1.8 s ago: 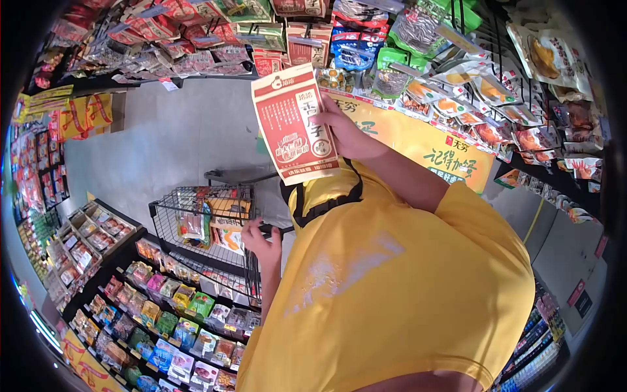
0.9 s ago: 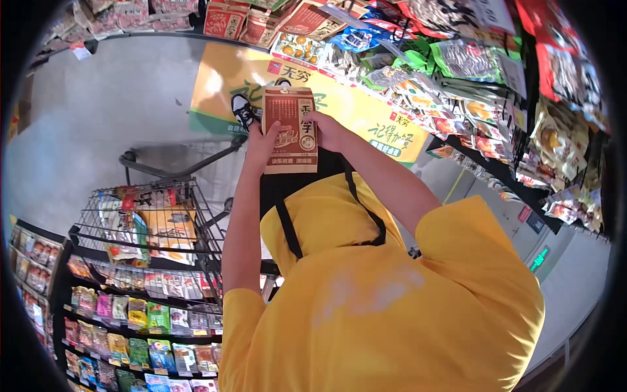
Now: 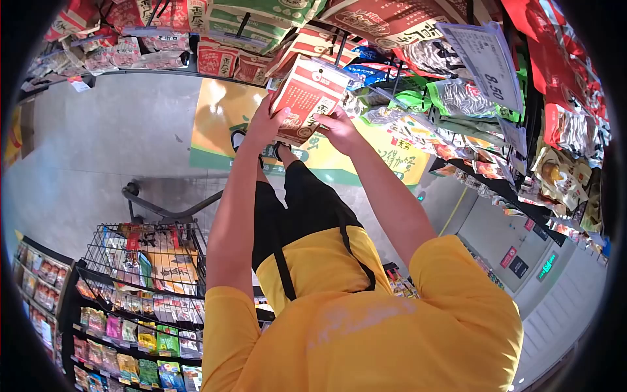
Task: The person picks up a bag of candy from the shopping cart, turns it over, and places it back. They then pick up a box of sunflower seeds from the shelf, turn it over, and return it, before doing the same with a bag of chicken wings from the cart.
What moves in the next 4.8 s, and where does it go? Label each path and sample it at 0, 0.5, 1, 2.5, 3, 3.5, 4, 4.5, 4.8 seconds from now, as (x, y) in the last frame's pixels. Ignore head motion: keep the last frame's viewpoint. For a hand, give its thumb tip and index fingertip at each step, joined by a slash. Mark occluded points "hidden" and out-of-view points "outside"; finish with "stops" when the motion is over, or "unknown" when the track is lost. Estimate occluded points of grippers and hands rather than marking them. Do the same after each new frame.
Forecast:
red and tan sunflower seed pack: (308, 100) (314, 90) (315, 86) (315, 75) (315, 75) (315, 75) (315, 69) (309, 70) (311, 73)
left hand: (288, 110)/(278, 94) (294, 96)/(283, 79) (296, 95)/(285, 79) (230, 218)/(226, 217) (228, 211)/(226, 210) (270, 209)/(263, 203) (312, 92)/(306, 83) (300, 79)/(288, 69) (302, 92)/(299, 78)
right hand: (317, 115)/(316, 102) (324, 102)/(324, 87) (327, 100)/(328, 85) (340, 188)/(338, 186) (327, 189)/(330, 179) (359, 209)/(357, 202) (378, 260)/(375, 257) (360, 268)/(356, 264) (361, 260)/(358, 256)

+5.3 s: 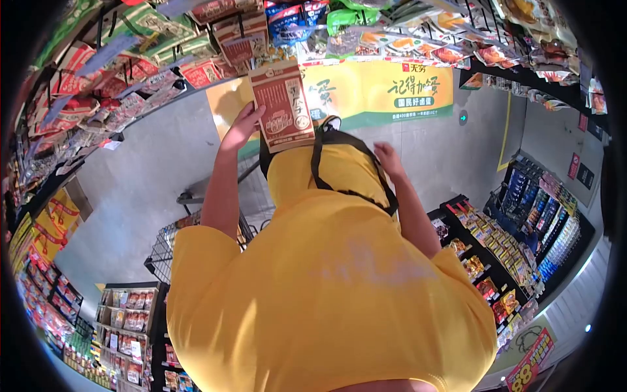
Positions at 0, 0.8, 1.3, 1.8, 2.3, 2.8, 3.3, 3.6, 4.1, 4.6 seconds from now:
red and tan sunflower seed pack: (282, 106) (379, 138) (400, 157) (372, 160) (295, 173) (256, 189) (262, 174) (321, 133) (365, 137) (337, 132)
left hand: (264, 109)/(266, 104) (358, 142)/(350, 124) (381, 160)/(367, 143) (349, 159)/(337, 143) (261, 172)/(260, 152) (225, 187)/(229, 169) (227, 171)/(231, 160) (228, 103)/(223, 105) (238, 45)/(218, 47) (227, 51)/(235, 55)
right hand: (376, 149)/(374, 146) (410, 126)/(394, 103) (429, 145)/(408, 121) (397, 152)/(377, 127) (315, 166)/(294, 140) (272, 180)/(254, 160) (282, 168)/(258, 141) (341, 141)/(336, 113) (380, 151)/(382, 130) (357, 142)/(356, 118)

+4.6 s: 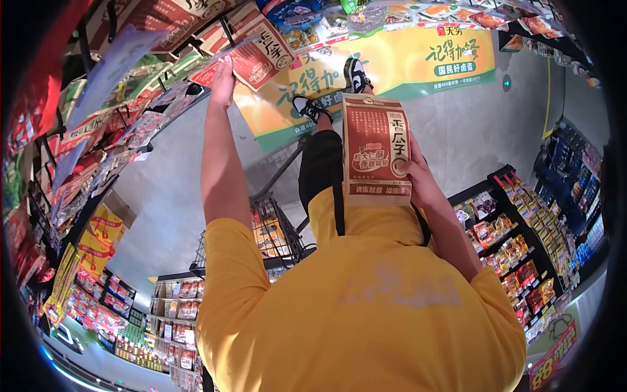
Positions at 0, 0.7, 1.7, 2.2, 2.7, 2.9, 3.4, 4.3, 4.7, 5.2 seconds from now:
red and tan sunflower seed pack: (376, 151) (369, 164) (340, 139) (309, 126) (342, 92) (345, 84) (361, 64) (352, 75) (340, 72) (319, 82)
left hand: (226, 57)/(238, 57) (229, 56)/(241, 59) (175, 365)/(186, 360) unknown
right hand: (401, 166)/(398, 128) (394, 176)/(391, 139) (378, 162)/(368, 98) (351, 136)/(316, 74) (391, 91)/(342, 38) (392, 82)/(345, 31) (416, 70)/(364, 17) (405, 96)/(383, 28) (391, 89)/(371, 23) (377, 105)/(356, 29)

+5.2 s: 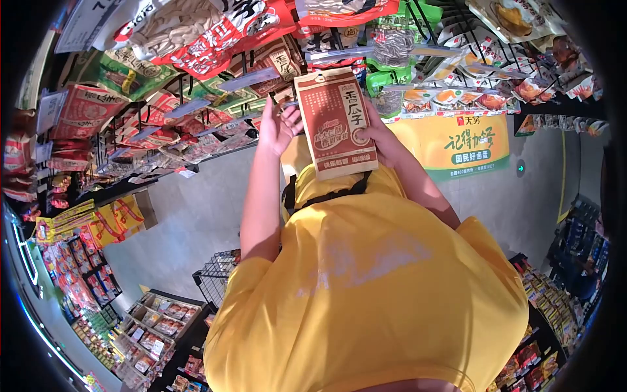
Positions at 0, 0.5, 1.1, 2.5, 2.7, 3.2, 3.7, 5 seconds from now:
red and tan sunflower seed pack: (335, 123) (280, 112) (272, 101) (273, 76) stops
black wire shopping cart: (216, 277) (216, 277) (216, 277) (216, 277) (216, 277) (216, 277) (284, 350) (251, 329)
left hand: (268, 100)/(284, 102) (240, 111)/(256, 103) (239, 101)/(248, 93) (326, 231)/(333, 235) (341, 240)/(345, 243) (373, 297)/(375, 293) (386, 324)/(386, 318) (301, 349)/(303, 349)
right hand: (360, 133)/(357, 98) (309, 125)/(301, 78) (302, 114)/(294, 74) (385, 147)/(386, 149) (396, 139)/(397, 141) (330, 218)/(332, 217) (291, 309)/(286, 306) (277, 293)/(278, 290)

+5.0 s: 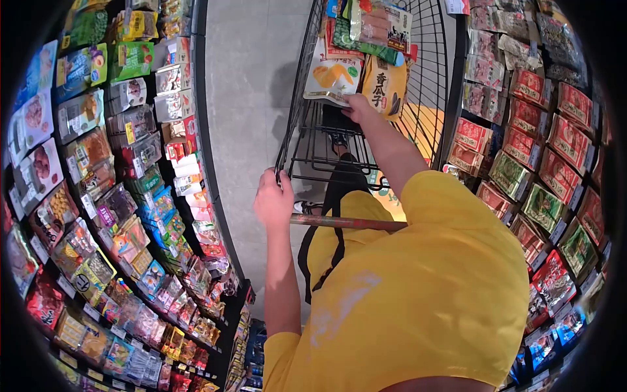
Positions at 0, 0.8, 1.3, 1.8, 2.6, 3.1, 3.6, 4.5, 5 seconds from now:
white chicken wings bag: (334, 74) (268, 193) (169, 248) (160, 255) (169, 249) (169, 231) (176, 126) (444, 126) outside
black wire shopping cart: (364, 83) (358, 218) (282, 202) (291, 156) (309, 138) (340, 154) (381, 103) (446, 105) (450, 34)
left hand: (280, 174)/(275, 174) (246, 226)/(254, 207) (186, 281)/(178, 265) (176, 284)/(169, 266) (186, 279)/(180, 263) (187, 270)/(184, 254) (165, 197)/(165, 162) (328, 149)/(382, 107) outside
right hand: (343, 96)/(344, 96) (305, 266)/(299, 247) (250, 249)/(250, 235) (264, 224)/(278, 213) (274, 220)/(290, 219) (283, 235)/(296, 237) (288, 230)/(302, 231) (291, 190)/(306, 192) (307, 114)/(326, 123)

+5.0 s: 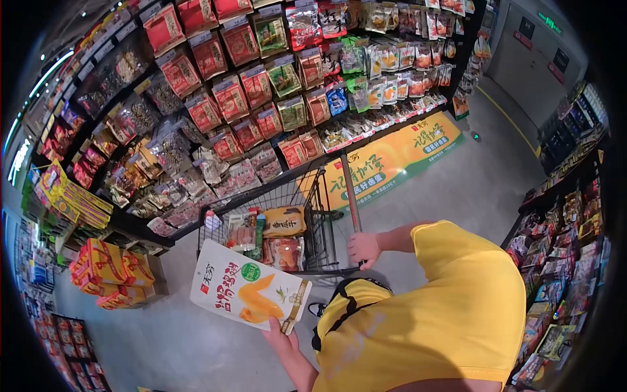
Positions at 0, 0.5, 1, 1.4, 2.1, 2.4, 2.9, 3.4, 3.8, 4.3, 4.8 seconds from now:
white chicken wings bag: (250, 288) (241, 285) (247, 252) (272, 214) (489, 307) (524, 259) (512, 262) (375, 260) (301, 222) (297, 232) (320, 239)
black wire shopping cart: (269, 230) (255, 225) (250, 215) (254, 205) (270, 233) (252, 234) (285, 237) (284, 232) (284, 232) (284, 232) (312, 242)
left hand: (272, 317)/(259, 306) (263, 317)/(249, 304) (271, 280)/(256, 276) (304, 236)/(289, 246) (488, 285)/(477, 299) (515, 243)/(511, 258) (507, 244)/(504, 252) (400, 255)/(384, 263) (379, 277)/(373, 282) (448, 238)/(445, 240) (463, 246)/(459, 242)
right hand: (363, 268)/(362, 257) (327, 267)/(328, 256) (320, 263)/(322, 253) (320, 251)/(307, 246) (363, 278)/(343, 279) (327, 267)/(307, 267) (356, 266)/(349, 271) (358, 233)/(359, 247) (299, 220)/(301, 223) (310, 227)/(308, 225) (342, 276)/(331, 272)

